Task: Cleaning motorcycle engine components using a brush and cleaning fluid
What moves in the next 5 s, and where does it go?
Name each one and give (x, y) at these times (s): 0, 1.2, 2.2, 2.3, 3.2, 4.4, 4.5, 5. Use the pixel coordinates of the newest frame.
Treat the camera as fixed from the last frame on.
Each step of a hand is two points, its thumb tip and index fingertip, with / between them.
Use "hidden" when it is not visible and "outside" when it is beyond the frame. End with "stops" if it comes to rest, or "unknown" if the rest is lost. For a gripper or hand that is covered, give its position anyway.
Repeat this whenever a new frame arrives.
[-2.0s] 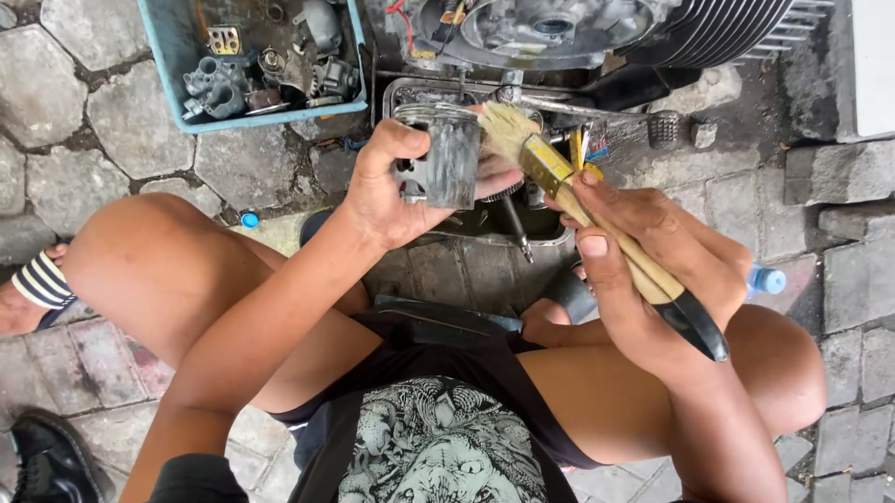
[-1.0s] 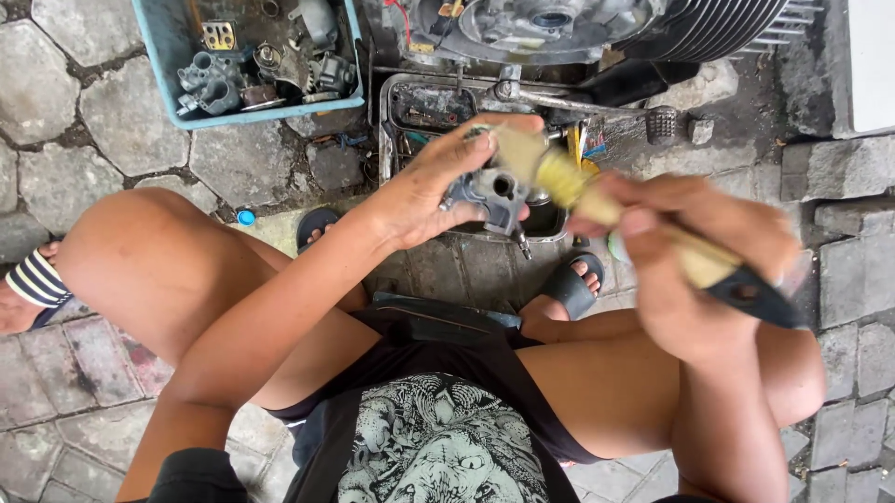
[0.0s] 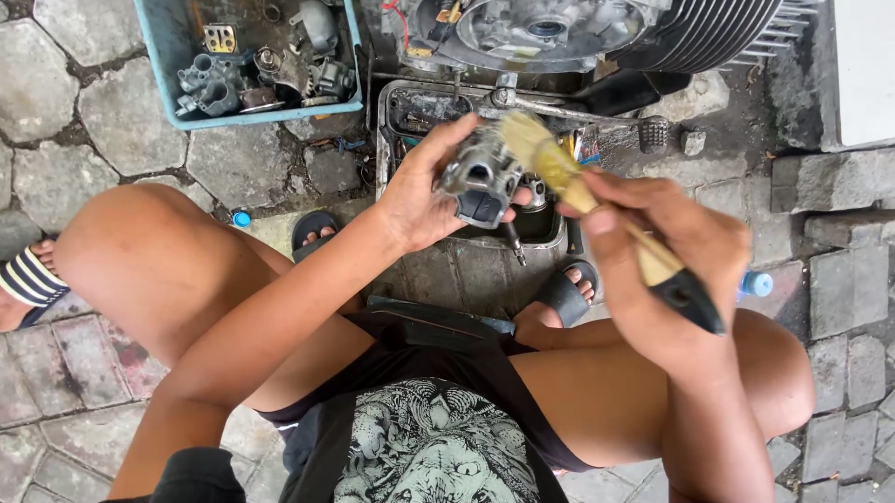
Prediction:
silver metal piston: (480, 176) (460, 164) (462, 157) (466, 154) (464, 159) (457, 143) (461, 162) (465, 166)
wooden paintbrush with black-tipped handle: (607, 218) (513, 254) (507, 260) (524, 218) (512, 266) (521, 250) (543, 261) (549, 248)
left hand: (471, 123)/(515, 144) (454, 111)/(462, 120) (455, 104)/(485, 107) (455, 104)/(488, 103) (457, 104)/(474, 96) (475, 138)/(486, 107) (482, 142)/(493, 116) (477, 139)/(492, 122)
right hand: (584, 222)/(578, 203) (490, 252)/(489, 234) (491, 261)/(487, 245) (502, 248)/(493, 222) (490, 274)/(470, 261) (512, 249)/(516, 249) (512, 255)/(518, 262) (515, 255)/(527, 270)

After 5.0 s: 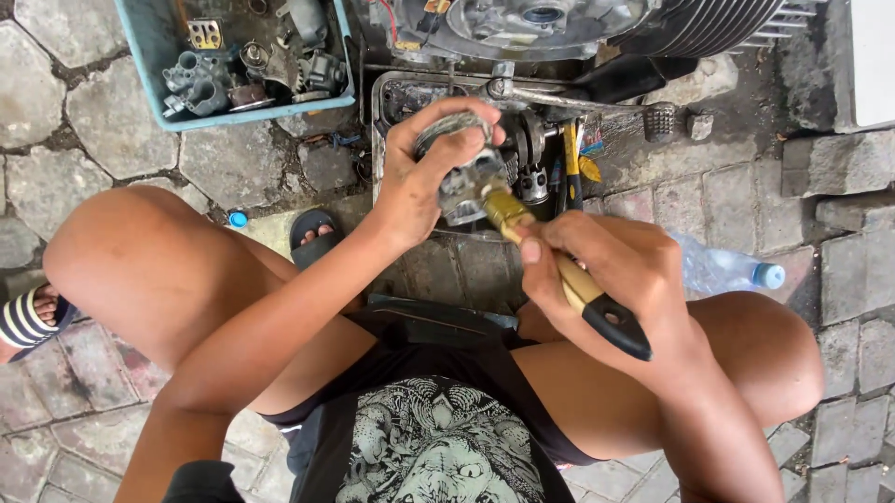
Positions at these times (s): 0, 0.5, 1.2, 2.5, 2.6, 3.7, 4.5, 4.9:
silver metal piston: (461, 168) (457, 157) (461, 161) (455, 164) (459, 158) (453, 152) (453, 157) (479, 187)
wooden paintbrush with black-tipped handle: (551, 257) (517, 260) (511, 260) (529, 254) (531, 229) (524, 247) (542, 250) (532, 254)
left hand: (473, 140)/(489, 120) (464, 131)/(481, 113) (463, 114)/(488, 116) (451, 118)/(476, 118) (451, 108)/(478, 113) (447, 112)/(471, 103) (437, 106)/(470, 110) (473, 138)/(497, 140)
right hand: (515, 265)/(528, 279) (499, 259)/(513, 262) (492, 271)/(498, 263) (501, 254)/(498, 242) (513, 240)/(512, 224) (496, 252)/(497, 238) (526, 246)/(535, 249) (510, 225)/(523, 237)

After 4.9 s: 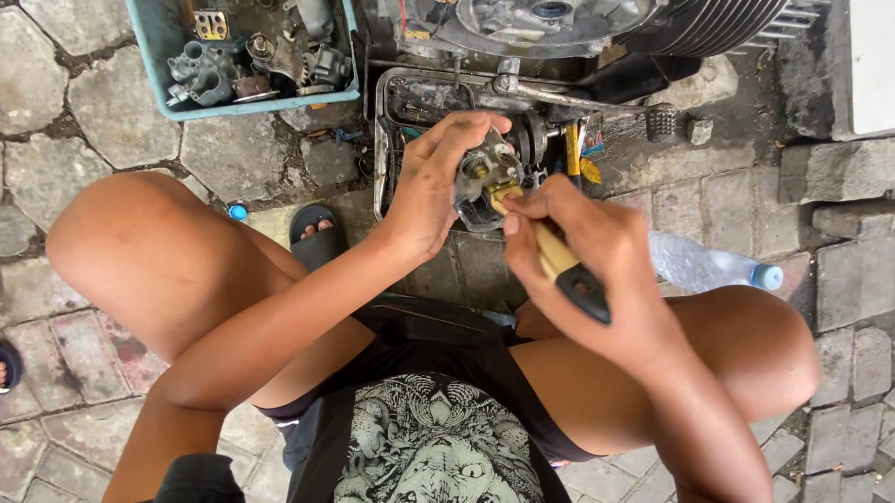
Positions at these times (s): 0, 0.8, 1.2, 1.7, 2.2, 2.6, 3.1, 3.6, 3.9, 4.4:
silver metal piston: (485, 176) (477, 162) (464, 149) (486, 156) (484, 168) (494, 169) (487, 160) (460, 129) (456, 116) (484, 122)
wooden paintbrush with black-tipped handle: (540, 240) (539, 227) (533, 254) (530, 246) (570, 239) (561, 219) (559, 232) (529, 225) (517, 227) (563, 231)
left hand: (481, 126)/(504, 129) (459, 107)/(487, 112) (459, 94)/(477, 96) (484, 101)/(504, 102) (488, 114)/(518, 124) (496, 112)/(519, 126) (478, 105)/(507, 115) (445, 62)/(477, 82) (439, 53)/(472, 67) (471, 85)/(494, 67)
right hand: (517, 210)/(530, 223) (521, 228)/(522, 225) (509, 249)/(511, 244) (503, 249)/(506, 239) (526, 222)/(544, 248) (529, 204)/(542, 215) (522, 233)/(531, 237) (521, 238)/(527, 203) (508, 235)/(505, 208) (540, 238)/(536, 218)

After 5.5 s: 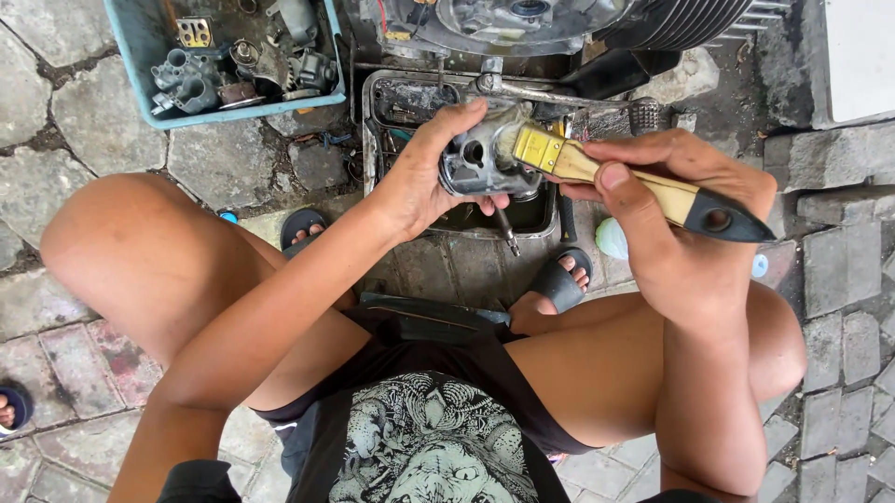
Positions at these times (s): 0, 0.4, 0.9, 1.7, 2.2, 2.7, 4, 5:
silver metal piston: (487, 156) (463, 108) (455, 101) (452, 104) (444, 125) (435, 148) (422, 109) (414, 107)
wooden paintbrush with black-tipped handle: (626, 182) (523, 219) (506, 245) (537, 241) (537, 259) (559, 246) (558, 144) (508, 196)
left hand: (476, 109)/(491, 126) (443, 77)/(458, 77) (430, 63)/(464, 73) (425, 66)/(459, 77) (454, 155)/(471, 101) (451, 161)/(473, 151) (397, 87)/(421, 87) (393, 62)/(414, 73)
right hand: (605, 164)/(595, 163) (519, 231)/(514, 209) (513, 268)/(512, 247) (538, 260)/(528, 238) (516, 259)/(514, 239) (552, 263)/(548, 247) (551, 157)/(549, 145) (486, 226)/(479, 209)

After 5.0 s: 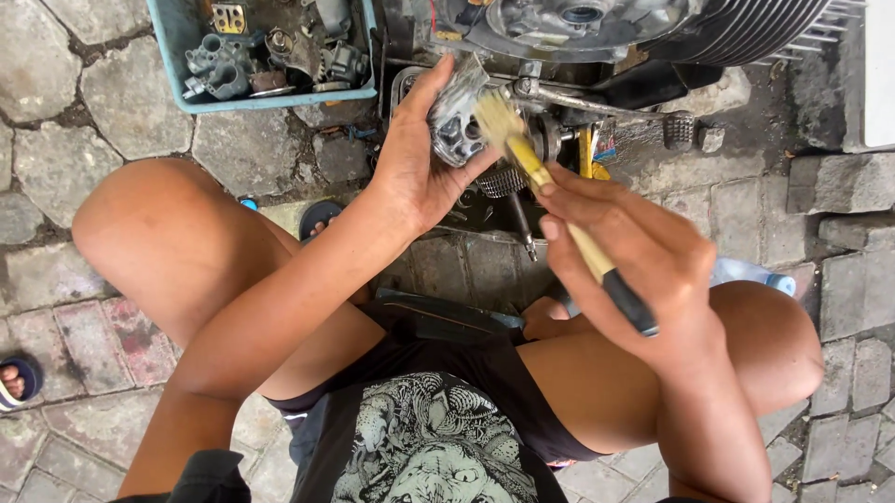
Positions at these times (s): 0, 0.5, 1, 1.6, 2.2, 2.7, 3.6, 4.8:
silver metal piston: (459, 112) (469, 107) (464, 96) (452, 57) (448, 48) (441, 58) (452, 70) (459, 86)
wooden paintbrush with black-tipped handle: (562, 210) (536, 222) (520, 207) (532, 225) (526, 235) (509, 240) (581, 206) (613, 185)
left hand: (445, 66)/(459, 77) (451, 61)/(467, 74) (459, 50)/(471, 57) (448, 41)/(443, 41) (426, 31)/(439, 7) (395, 8)/(473, 24) (446, 46)/(452, 17) (433, 40)/(496, 59)
right hand: (537, 238)/(531, 221) (516, 237)/(512, 212) (510, 234)/(506, 205) (521, 248)/(517, 223) (512, 252)/(509, 228) (510, 251)/(502, 232) (570, 204)/(564, 184) (599, 221)/(594, 219)

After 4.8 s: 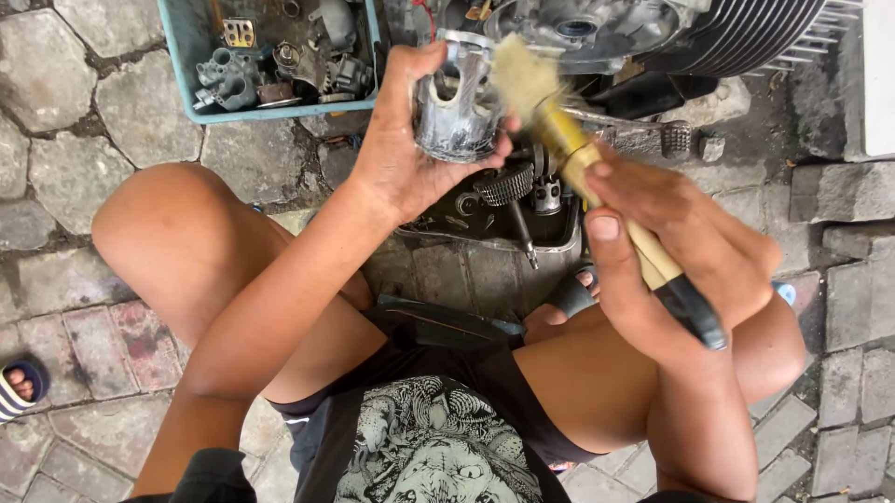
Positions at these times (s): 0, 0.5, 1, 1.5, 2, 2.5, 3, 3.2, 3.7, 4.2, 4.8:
silver metal piston: (459, 98) (471, 109) (464, 101) (467, 93) (449, 99) (437, 65) (457, 56) (465, 49) (446, 44) (458, 38) (448, 31)
wooden paintbrush with black-tipped handle: (604, 193) (577, 209) (618, 238) (631, 224) (560, 257) (500, 208) (567, 184) (600, 171) (590, 191) (574, 195) (577, 203)
left hand: (434, 54)/(495, 72) (454, 82)/(506, 88) (456, 104)/(483, 83) (465, 117)/(489, 67) (462, 98)/(484, 90) (413, 26)/(491, 39) (447, 31)/(492, 37) (456, 21)/(523, 35) outside/(496, 6) outside/(504, 13) (470, 26)/(504, 10)
right hand: (590, 227)/(587, 226) (572, 229)/(569, 211) (619, 246)/(608, 234) (650, 223)/(631, 200) (570, 252)/(565, 245) (495, 237)/(498, 218) (547, 225)/(541, 202) (564, 223)/(561, 218) (545, 232)/(549, 221) (548, 232)/(545, 218) (565, 231)/(561, 216)

